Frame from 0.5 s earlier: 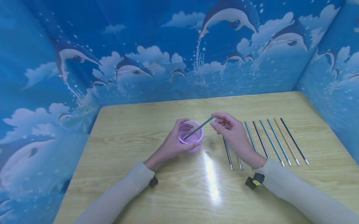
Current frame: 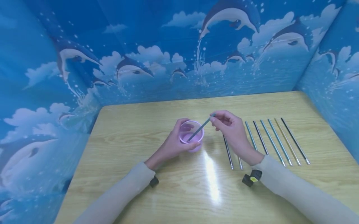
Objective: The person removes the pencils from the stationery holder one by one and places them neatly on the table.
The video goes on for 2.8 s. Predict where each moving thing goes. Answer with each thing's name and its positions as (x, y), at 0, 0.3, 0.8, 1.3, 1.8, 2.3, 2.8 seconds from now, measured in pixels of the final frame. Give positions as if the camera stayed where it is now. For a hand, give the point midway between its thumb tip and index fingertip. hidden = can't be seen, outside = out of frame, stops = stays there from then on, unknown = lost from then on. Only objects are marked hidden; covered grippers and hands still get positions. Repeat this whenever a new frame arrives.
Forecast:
teal green pencil: (201, 127) (206, 122) (230, 113) (253, 118) (279, 128) (300, 136) (306, 140)
right hand: (211, 117) (217, 111) (244, 96) (261, 98) (279, 105) (289, 111) (296, 116)

